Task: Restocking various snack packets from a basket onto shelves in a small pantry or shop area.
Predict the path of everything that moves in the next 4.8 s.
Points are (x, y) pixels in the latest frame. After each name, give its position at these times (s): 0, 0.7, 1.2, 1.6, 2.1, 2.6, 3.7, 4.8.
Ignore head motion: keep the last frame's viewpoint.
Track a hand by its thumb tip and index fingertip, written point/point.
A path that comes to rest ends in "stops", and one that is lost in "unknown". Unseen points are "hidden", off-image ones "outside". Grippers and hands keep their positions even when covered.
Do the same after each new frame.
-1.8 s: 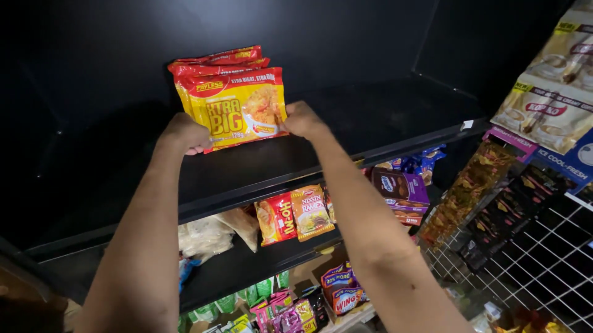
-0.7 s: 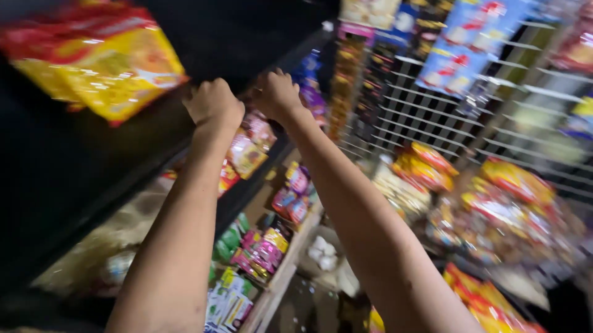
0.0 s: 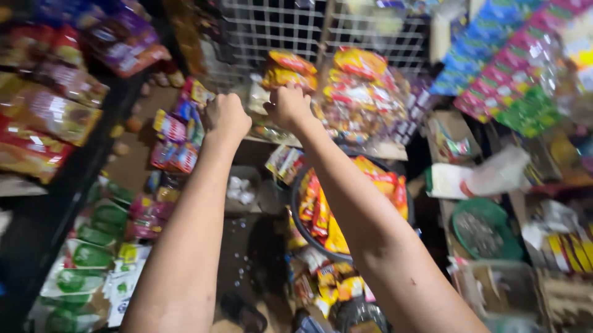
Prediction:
yellow and red Xtra Big noodle packet: hidden (325, 181) (320, 173) (323, 157) (303, 103) (232, 116) (88, 9) outside
left hand: (239, 116)/(236, 111) (325, 175)/(321, 171) (324, 179)/(322, 176) (321, 155)/(313, 152) (299, 127)/(303, 109) (209, 122)/(198, 117) outside outside
right hand: (266, 108)/(272, 104) (353, 161)/(359, 163) (349, 160)/(353, 160) (342, 153)/(346, 153) (302, 106)/(300, 110) (244, 106)/(247, 108) outside/(127, 1) outside

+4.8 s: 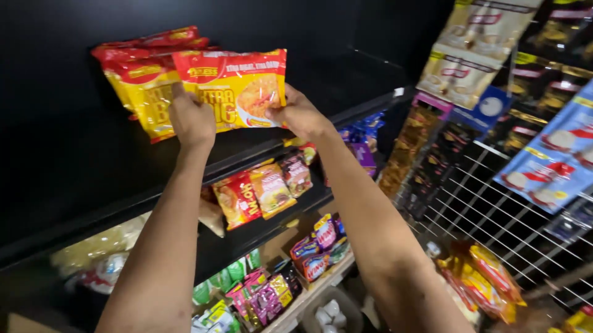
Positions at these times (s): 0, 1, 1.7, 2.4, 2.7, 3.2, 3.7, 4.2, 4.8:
yellow and red Xtra Big noodle packet: (148, 97) (148, 97) (148, 97) (148, 97) (146, 55) (154, 41) (147, 30) (144, 31) (99, 44)
yellow and red Xtra Big noodle packet: (233, 90) (199, 92) (205, 91) (200, 88) (197, 92) (182, 89) (176, 87) (175, 88) (134, 103)
stack of red and yellow noodle packets: (148, 46) (148, 46) (148, 46) (148, 46) (171, 35) (160, 28) (155, 17) (156, 18) (119, 28)
left hand: (196, 101)/(183, 83) (217, 118)/(193, 68) (174, 112)/(155, 79) (220, 97)/(203, 48) (232, 95)/(203, 46) (226, 102)/(223, 57) (222, 99)/(215, 56) (217, 100)/(208, 61) (187, 111)/(173, 68)
right hand: (265, 115)/(260, 86) (231, 121)/(228, 101) (252, 114)/(244, 106) (236, 45)/(230, 42) (209, 30)/(230, 14) (200, 0)/(203, 20) (195, 3)/(184, 26) (190, 3)/(174, 32) (147, 9)/(139, 36)

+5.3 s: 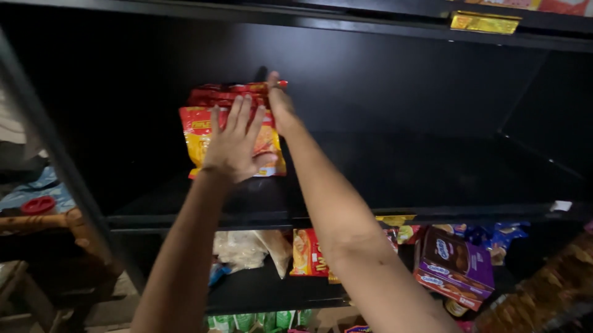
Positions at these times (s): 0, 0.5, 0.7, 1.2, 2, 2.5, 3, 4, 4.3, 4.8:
yellow and red Xtra Big noodle packet: (232, 142) (230, 141) (220, 138) (195, 140) (179, 138) (174, 141) (169, 140) (186, 150) (186, 150) hidden
stack of red and yellow noodle packets: (232, 93) (231, 93) (223, 91) (194, 94) (181, 92) (180, 95) (178, 94) (209, 101) (209, 101) hidden
left hand: (277, 158)/(259, 106) (275, 152)/(242, 107) (263, 151)/(230, 102) (237, 156)/(204, 104) (226, 152)/(183, 106) (222, 151)/(176, 111) (213, 151)/(170, 112) (307, 162)/(290, 128) (357, 178)/(340, 146) (453, 268)/(441, 245)
right hand: (275, 72)/(266, 90) (270, 75)/(245, 92) (261, 71)/(238, 89) (235, 75)/(239, 87) (201, 83)/(203, 88) (201, 85)/(196, 88) (198, 86)/(196, 94) (308, 125)/(317, 117) (357, 142)/(368, 137) (482, 237)/(494, 244)

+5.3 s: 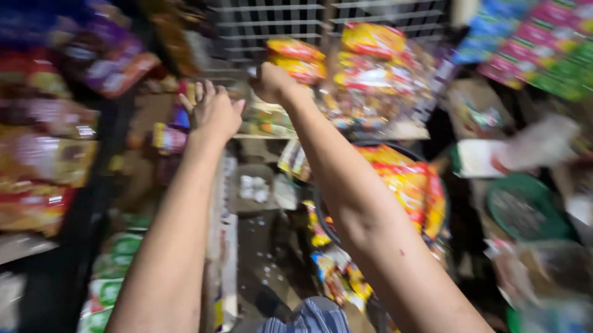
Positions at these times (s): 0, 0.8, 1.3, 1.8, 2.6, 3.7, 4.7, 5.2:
yellow and red Xtra Big noodle packet: (398, 185) (393, 171) (391, 165) (335, 126) (103, 92) outside outside outside
left hand: (242, 103)/(218, 86) (359, 165)/(354, 164) (370, 154)/(370, 154) (294, 118)/(294, 120) (60, 67)/(65, 72) outside outside outside
right hand: (250, 82)/(260, 84) (387, 159)/(392, 153) (395, 156)/(390, 147) (349, 121)/(345, 119) (171, 45)/(161, 59) outside outside outside

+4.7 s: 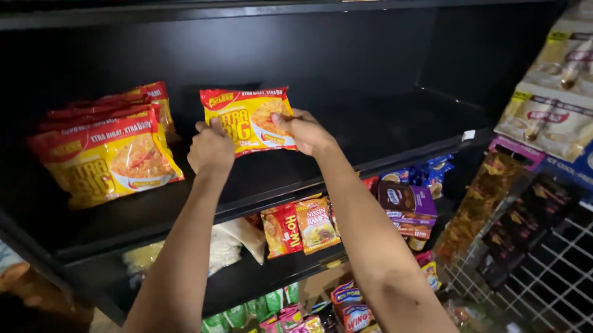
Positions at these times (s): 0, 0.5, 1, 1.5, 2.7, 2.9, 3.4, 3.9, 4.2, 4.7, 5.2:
yellow and red Xtra Big noodle packet: (248, 120) (262, 126) (248, 125) (229, 135) (116, 169) (116, 170) (113, 167) (130, 170) (130, 170) (130, 170) hidden
left hand: (215, 119)/(205, 130) (218, 127)/(199, 128) (188, 120)/(156, 127) (172, 125)/(150, 136) (112, 153)/(70, 165) (100, 150)/(60, 167) (104, 154)/(58, 171) (175, 129)/(127, 104) (210, 125)/(185, 108) (291, 128)/(281, 128) (377, 160)/(366, 154)
right hand: (272, 116)/(266, 115) (273, 128)/(263, 111) (258, 140)/(241, 118) (248, 147)/(232, 122) (175, 167)/(161, 144) (178, 165)/(157, 154) (176, 170)/(165, 166) (184, 162)/(176, 161) (235, 140)/(231, 131) (307, 140)/(304, 130) (387, 165)/(390, 158)

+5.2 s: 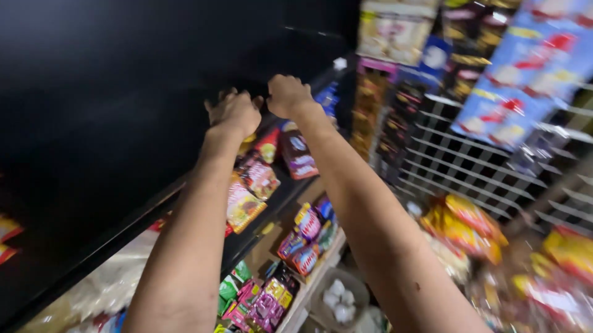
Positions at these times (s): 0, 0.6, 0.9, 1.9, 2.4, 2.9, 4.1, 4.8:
yellow and red Xtra Big noodle packet: hidden hidden hidden outside outside (423, 245) (158, 156) (24, 179)
left hand: (258, 100)/(248, 97) (395, 198)/(381, 192) (488, 309)/(470, 297) outside (479, 329)/(483, 327) (384, 211)/(381, 216) (78, 174)/(69, 171) outside
right hand: (270, 103)/(271, 95) (423, 214)/(424, 209) (507, 325)/(518, 331) outside outside (477, 241)/(462, 237) (215, 126)/(212, 129) (80, 171)/(81, 147)

